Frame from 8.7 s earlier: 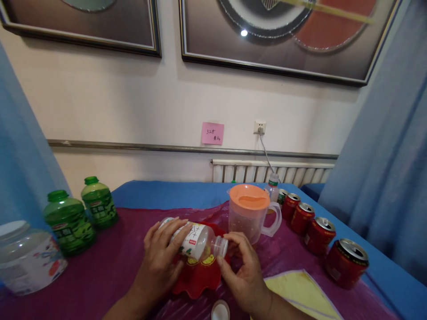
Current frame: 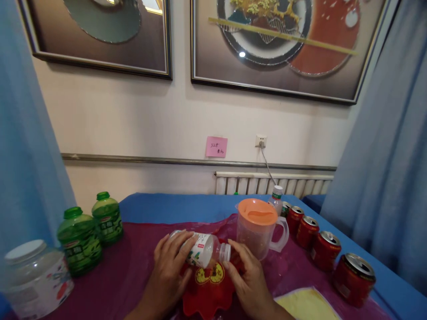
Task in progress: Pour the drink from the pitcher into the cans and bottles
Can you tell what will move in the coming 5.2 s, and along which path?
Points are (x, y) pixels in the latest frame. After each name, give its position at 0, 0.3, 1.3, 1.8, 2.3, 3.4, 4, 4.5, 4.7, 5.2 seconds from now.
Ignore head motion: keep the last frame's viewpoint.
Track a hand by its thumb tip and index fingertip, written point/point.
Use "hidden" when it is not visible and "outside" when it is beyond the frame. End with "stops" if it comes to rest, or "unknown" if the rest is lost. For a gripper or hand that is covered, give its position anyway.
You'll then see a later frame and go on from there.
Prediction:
clear plastic bottle with white label: (199, 249) (201, 250) (201, 251) (203, 251) (204, 254) (205, 258) stops
white bottle cap: (225, 253) (225, 255) hidden outside stops
clear pitcher with orange lid: (255, 230) (255, 230) (255, 230) (255, 230) (256, 227) (247, 219) (246, 218) stops
left hand: (184, 259)/(197, 239) (184, 260)/(198, 238) (200, 262)/(193, 240) (201, 264)/(196, 240) (202, 270)/(199, 242) (205, 278)/(200, 246) (205, 280)/(201, 247) (204, 279)/(201, 249) stops

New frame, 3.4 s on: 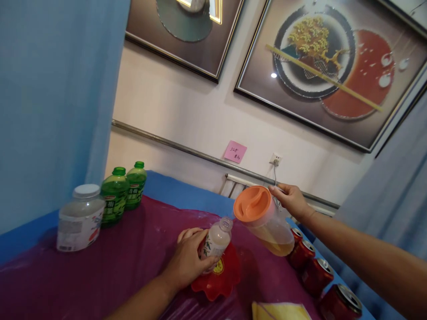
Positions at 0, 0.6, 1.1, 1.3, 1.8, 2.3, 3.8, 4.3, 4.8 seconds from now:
right hand: (268, 186)/(282, 198) (264, 187)/(280, 196) (264, 186)/(280, 195) (264, 185)/(280, 194) (263, 185)/(280, 193) (262, 184)/(281, 192) (264, 184)/(284, 191) stops

